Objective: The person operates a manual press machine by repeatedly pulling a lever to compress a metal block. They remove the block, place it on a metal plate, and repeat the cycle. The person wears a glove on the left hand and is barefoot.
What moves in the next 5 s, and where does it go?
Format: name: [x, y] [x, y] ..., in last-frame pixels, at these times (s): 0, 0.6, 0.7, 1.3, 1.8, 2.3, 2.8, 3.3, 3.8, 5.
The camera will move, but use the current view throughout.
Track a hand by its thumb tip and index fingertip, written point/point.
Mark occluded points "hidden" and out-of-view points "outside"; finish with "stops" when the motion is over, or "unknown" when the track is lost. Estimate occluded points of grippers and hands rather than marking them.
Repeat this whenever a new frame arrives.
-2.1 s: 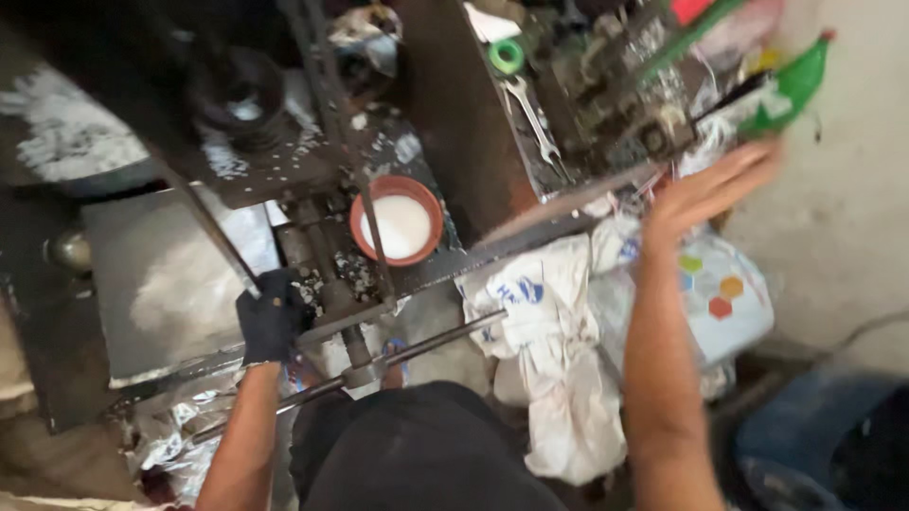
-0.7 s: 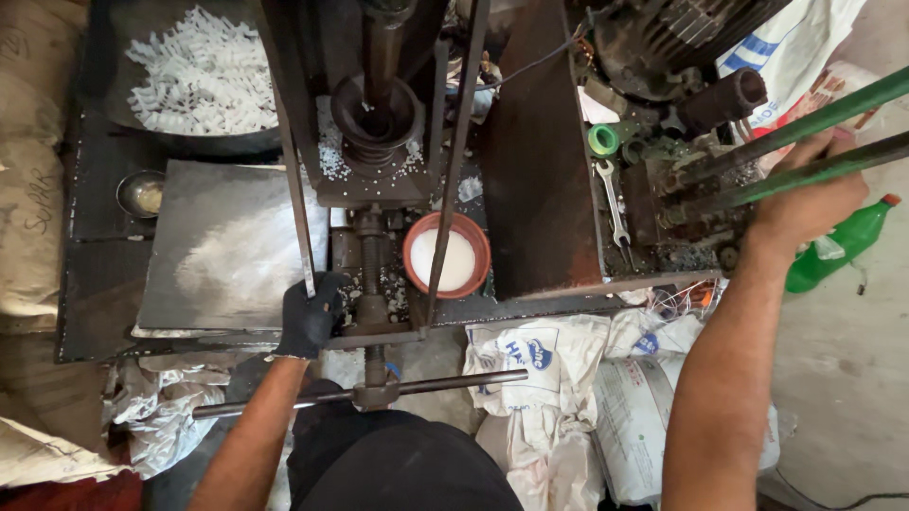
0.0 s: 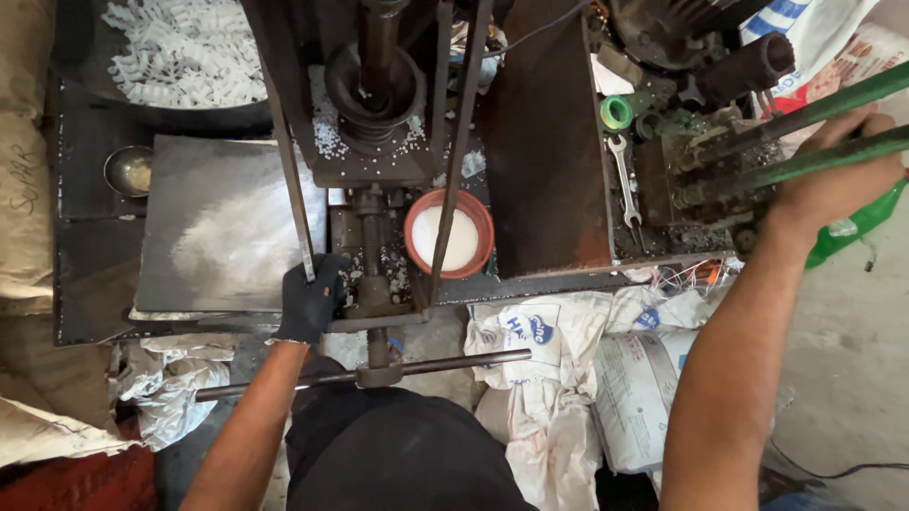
black control lever: hidden hidden [821, 244] [803, 217] hidden hidden hidden hidden hidden hidden
left hand: [335, 260]/[347, 267] [336, 259]/[349, 265] [336, 260]/[342, 269] [267, 400]/[257, 398] [272, 389]/[273, 386] [321, 386]/[321, 373] [216, 294]/[229, 293] [313, 247]/[315, 228] [343, 203]/[332, 184] [194, 304]/[201, 292]
right hand: [863, 116]/[846, 147] [828, 142]/[827, 159] [848, 205]/[843, 224] [822, 264]/[808, 254] [546, 330]/[535, 344] [336, 419]/[338, 434] [226, 378]/[234, 375] [411, 204]/[418, 204] [404, 204]/[397, 209] [221, 270]/[270, 224]

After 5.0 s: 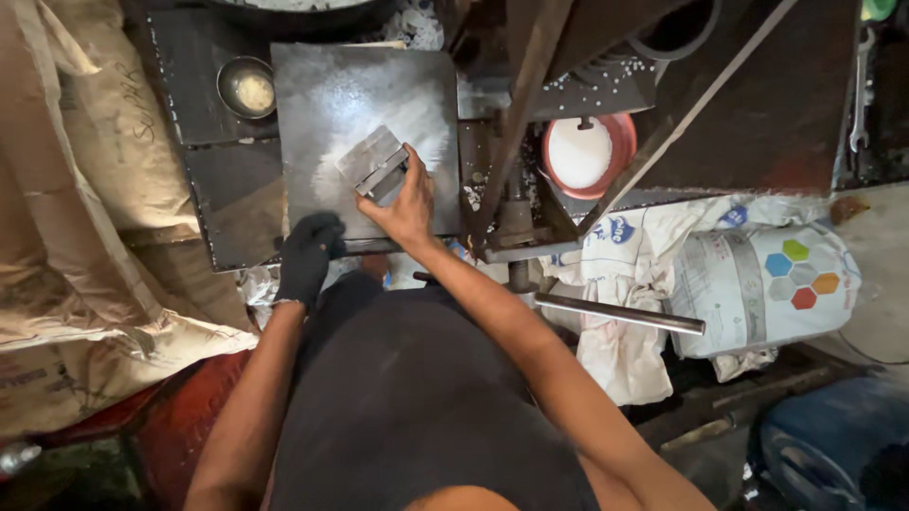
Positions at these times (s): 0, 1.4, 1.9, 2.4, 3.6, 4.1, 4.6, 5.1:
steel mold block with guide pins: [368, 155] [371, 167] [355, 173] [401, 181] [365, 176] [360, 175] [361, 183] [336, 171]
left hand: [334, 236]/[335, 222] [419, 122]/[411, 98] [379, 203]/[352, 143] [406, 211]/[401, 144] [356, 134]/[348, 122] [307, 149]/[312, 140] [372, 203]/[312, 149] [349, 193]/[320, 179]
right hand: [361, 201]/[410, 149] [526, 205]/[531, 199] [521, 201]/[526, 197] [524, 204]/[529, 200] [379, 181]/[374, 183] [414, 215]/[409, 215] [367, 139]/[338, 93] [359, 181]/[341, 151]

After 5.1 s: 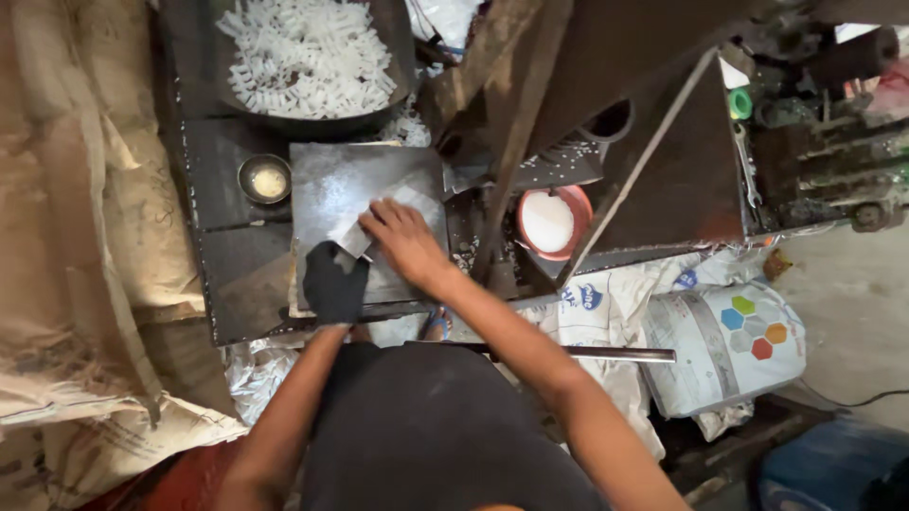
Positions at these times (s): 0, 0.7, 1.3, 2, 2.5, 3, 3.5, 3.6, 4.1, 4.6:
steel T-bar screw handle: [514, 351] [514, 351] [514, 351] [514, 351] [514, 351] [514, 351] [514, 351] [514, 351] [486, 355] [500, 348]
steel mold block with guide pins: [354, 238] [363, 231] [363, 231] [383, 221] [452, 170] [469, 168] hidden hidden hidden hidden
flat steel mold plate: hidden hidden [412, 249] [393, 231] hidden hidden hidden hidden hidden hidden
left hand: [364, 257]/[338, 246] [458, 195]/[447, 190] [389, 285]/[375, 268] [391, 249]/[366, 215] [451, 196]/[436, 157] [466, 184]/[453, 163] [468, 192]/[464, 178] [443, 201]/[447, 201] [389, 320]/[389, 317] [409, 377]/[390, 378]
right hand: [378, 244]/[365, 219] [522, 257]/[525, 258] [419, 274]/[434, 240] [434, 273]/[428, 269] [523, 253]/[526, 251] [520, 253]/[522, 252] [526, 253]/[528, 250] [534, 278]/[537, 275] [510, 325]/[500, 332] [650, 331]/[627, 316]

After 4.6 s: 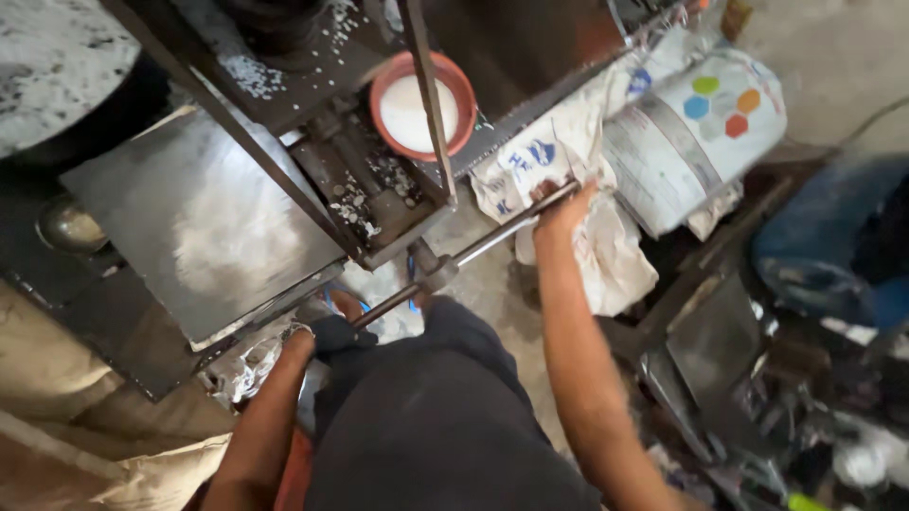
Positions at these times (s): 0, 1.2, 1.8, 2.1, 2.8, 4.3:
left hand: [363, 340]/[348, 348] [359, 191]/[362, 186] [332, 195]/[349, 197] [338, 194]/[351, 193] [339, 193]/[351, 193] [346, 335]/[334, 337]
right hand: [590, 184]/[563, 175] outside outside outside outside [611, 101]/[607, 93]

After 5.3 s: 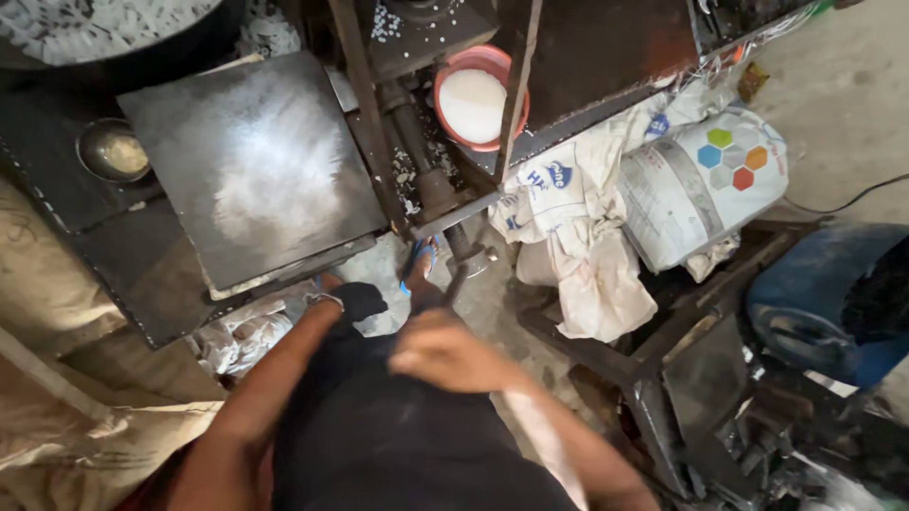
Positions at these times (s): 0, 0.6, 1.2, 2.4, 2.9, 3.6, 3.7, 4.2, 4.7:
steel mold block with guide pins: hidden hidden hidden [244, 190] [255, 196] [255, 196] [255, 196] [255, 196] [263, 214]
flat steel mold plate: hidden hidden hidden [270, 200] [310, 219] [334, 127] [340, 121] hidden hidden
left hand: [386, 306]/[378, 303] [278, 239]/[286, 238] [380, 89]/[345, 64] [226, 253]/[232, 247] [313, 284]/[281, 240] [343, 140]/[332, 128] [351, 122]/[339, 108] [299, 126]/[297, 130] [300, 231]/[241, 185]
right hand: [412, 365]/[412, 367] [336, 303]/[347, 309] [429, 70]/[423, 72] [259, 238]/[286, 160] [311, 242]/[323, 179] [436, 172]/[435, 163] [452, 162]/[454, 155] [444, 166]/[447, 163] [441, 165]/[445, 162]

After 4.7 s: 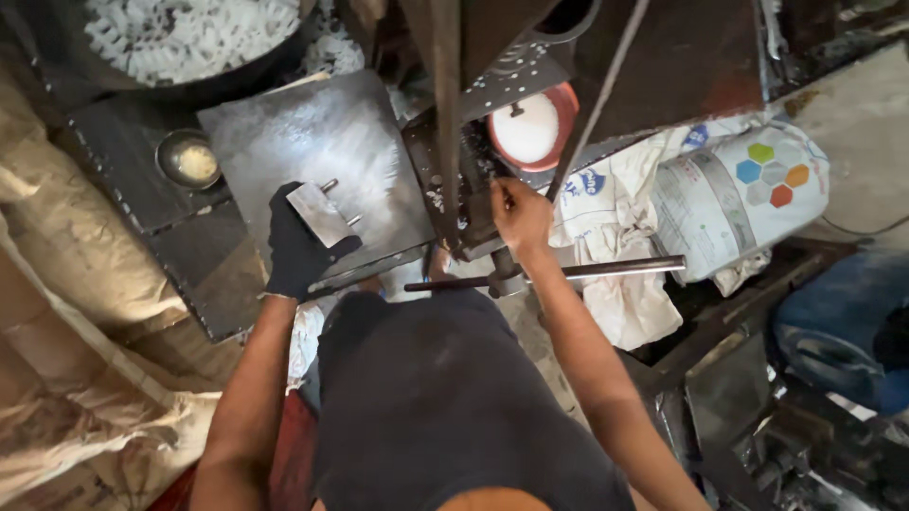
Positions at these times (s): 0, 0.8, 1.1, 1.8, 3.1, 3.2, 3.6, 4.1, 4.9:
steel mold block with guide pins: [318, 214] [394, 194] [373, 202] [333, 199] [327, 201] [328, 205] [314, 197] stops
steel mold insert with core rods: hidden hidden [353, 204] [307, 174] [296, 185] [305, 196] hidden hidden hidden
left hand: [348, 232]/[298, 185] [401, 220]/[395, 163] [361, 237]/[357, 167] [293, 161]/[298, 168] [345, 214]/[287, 187] [337, 209]/[298, 194] [346, 239]/[336, 240] [416, 119]/[398, 93] [362, 240]/[345, 219]
right hand: [493, 181]/[496, 177] [499, 183]/[502, 180] [501, 189]/[502, 182] [344, 198]/[342, 204] [346, 173]/[301, 161] [328, 177]/[305, 169] [378, 241]/[375, 232] [494, 178]/[498, 178] [389, 242]/[387, 196]

